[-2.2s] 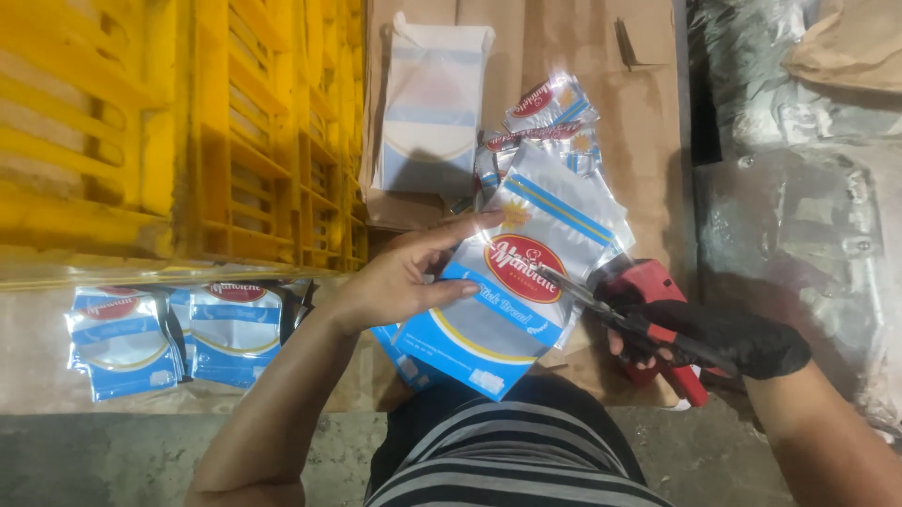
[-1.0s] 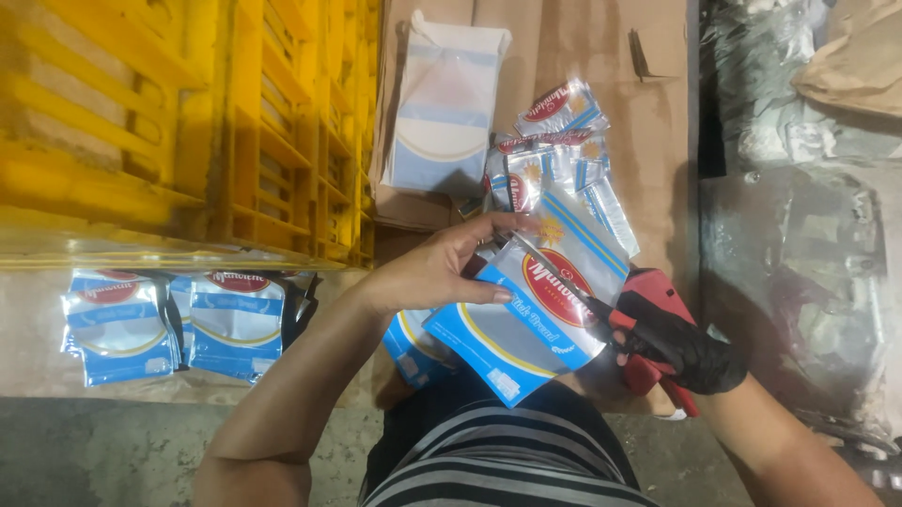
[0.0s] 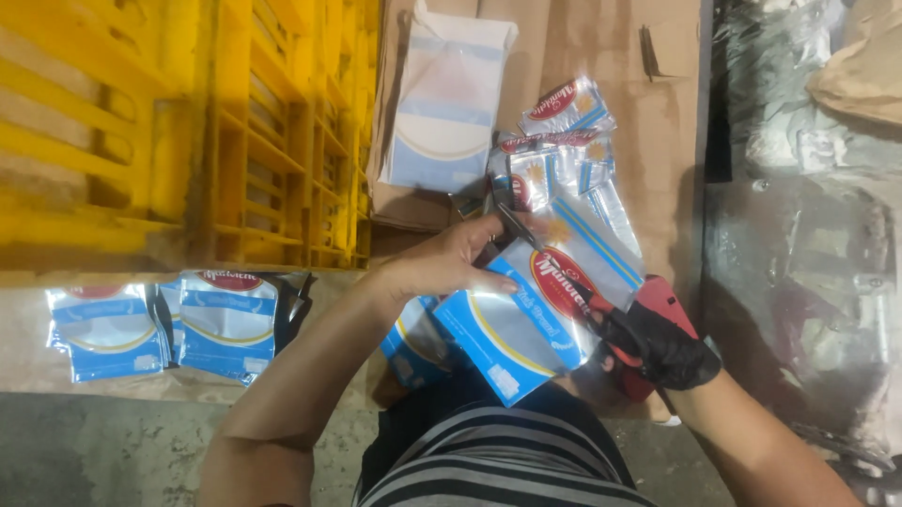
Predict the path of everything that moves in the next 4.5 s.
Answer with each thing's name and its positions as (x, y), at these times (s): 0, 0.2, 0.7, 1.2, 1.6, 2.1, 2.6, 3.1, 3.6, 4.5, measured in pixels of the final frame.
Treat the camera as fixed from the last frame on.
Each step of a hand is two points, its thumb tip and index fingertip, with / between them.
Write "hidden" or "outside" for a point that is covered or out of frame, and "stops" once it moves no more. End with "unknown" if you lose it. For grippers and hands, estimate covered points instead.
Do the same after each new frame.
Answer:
red and black scissors: (575, 286) (571, 280) (617, 206) (631, 192) (623, 201) (628, 191) stops
blue and silver printed bread bags: (528, 310) (519, 320) (463, 276) (316, 369) (272, 316) (262, 328) stops
blue and silver printed bread bags: (416, 349) (416, 349) (416, 349) (416, 349) (416, 349) (416, 327) (442, 342) (451, 348) (462, 334) (494, 364)
left hand: (513, 295)/(540, 235) (512, 289)/(540, 228) (453, 271)/(444, 206) (275, 382)/(253, 333) (228, 319)/(179, 286) (358, 334)/(326, 307) (423, 358)/(388, 314) (400, 355)/(394, 343) (394, 336)/(392, 327) (431, 376)/(435, 326)
right hand: (605, 317)/(593, 309) (599, 298)/(577, 291) (626, 248)/(629, 223) (627, 220)/(649, 220) (617, 239)/(637, 226) (503, 330)/(506, 298) (490, 316)/(498, 279) (514, 328)/(509, 311) (539, 315)/(539, 288) (572, 351)/(561, 324)

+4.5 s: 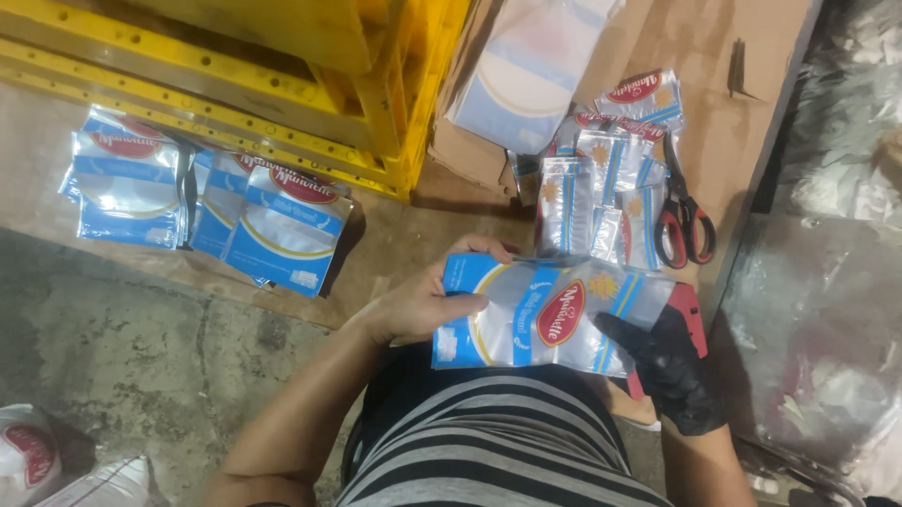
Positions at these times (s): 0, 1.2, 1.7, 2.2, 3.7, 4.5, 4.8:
red and black scissors: (682, 208) (682, 208) (682, 208) (679, 200) (660, 261) (642, 260) (651, 265)
blue and silver printed bread bags: (543, 315) (564, 322) (568, 288) (559, 177) (603, 153) (606, 152) (611, 161)
left hand: (485, 307)/(504, 261) (507, 305)/(512, 306) (514, 270)/(521, 273) (512, 182)/(512, 179) (546, 170)/(547, 147) (548, 170)/(551, 154) (555, 175)/(557, 160)
right hand: (608, 329)/(602, 302) (626, 339)/(614, 317) (626, 296)/(621, 280) (684, 223)/(701, 230) (709, 264)/(667, 268) (682, 287)/(651, 281) (696, 305)/(657, 286)

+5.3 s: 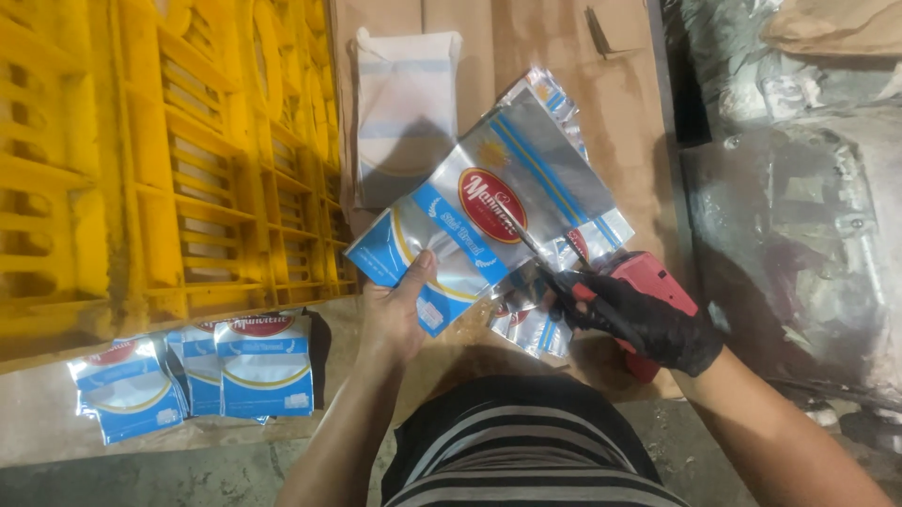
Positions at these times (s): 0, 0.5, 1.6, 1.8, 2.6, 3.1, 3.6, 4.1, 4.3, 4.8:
red and black scissors: (555, 275) (553, 273) (558, 283) (553, 274) (557, 284) (556, 282) (541, 287) (540, 285) (534, 283) (586, 197)
blue and silver printed bread bags: (472, 221) (478, 227) (496, 255) (490, 274) (482, 286) (483, 293) (465, 291) (472, 301) (465, 306) (426, 309)
left hand: (425, 258)/(427, 243) (431, 264)/(433, 248) (440, 279)/(443, 270) (448, 284)/(452, 272) (449, 290)/(454, 281) (452, 295)/(457, 282) (440, 293)/(445, 281) (443, 304)/(448, 302) (441, 306)/(447, 305) (409, 313)/(423, 311)
right hand: (577, 300)/(553, 306) (569, 296)/(551, 305) (585, 298)/(554, 288) (572, 299)/(549, 277) (586, 297)/(574, 277) (576, 311)/(566, 313) (555, 344)/(547, 302) (553, 301)/(543, 314) (557, 296)/(534, 298) (586, 238)/(584, 224)

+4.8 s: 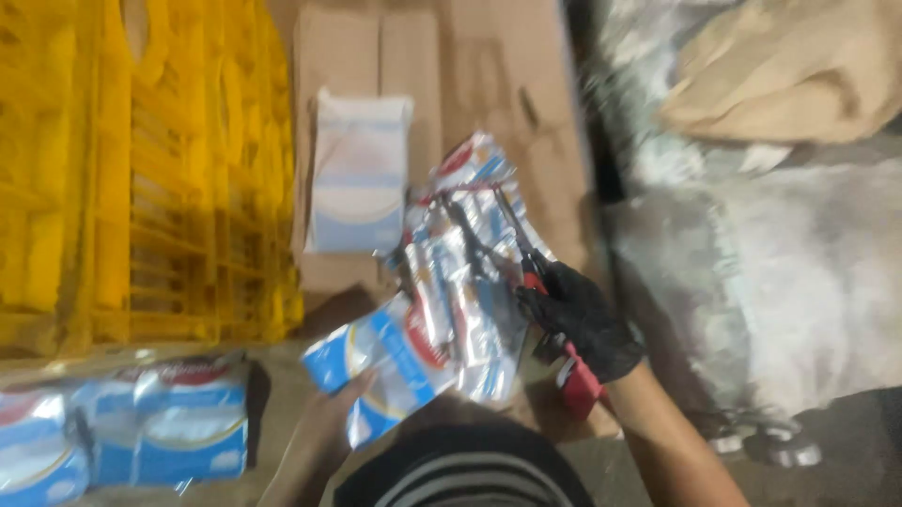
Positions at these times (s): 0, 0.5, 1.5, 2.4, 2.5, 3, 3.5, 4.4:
red and black scissors: (528, 256) (543, 210) (542, 219) (494, 232) stops
blue and silver printed bread bags: (381, 366) (292, 442) (96, 502) outside outside (26, 449) (81, 423) (129, 420)
stack of cut blue bread bags: (31, 444) (31, 444) (31, 444) outside (28, 466) (138, 396) (123, 418) (226, 394)
left hand: (365, 375)/(379, 372) (317, 430)/(320, 420) (186, 445)/(101, 495) (50, 495)/outside (59, 469)/outside (148, 389)/(98, 373) (130, 411)/(121, 393) (241, 387)/(212, 359)
right hand: (531, 294)/(529, 281) (558, 224)/(567, 222) (545, 236)/(550, 240) (397, 358)/(390, 351) (354, 410)/(354, 400) (270, 373)/(300, 332) (287, 359)/(308, 337) (259, 378)/(269, 348)

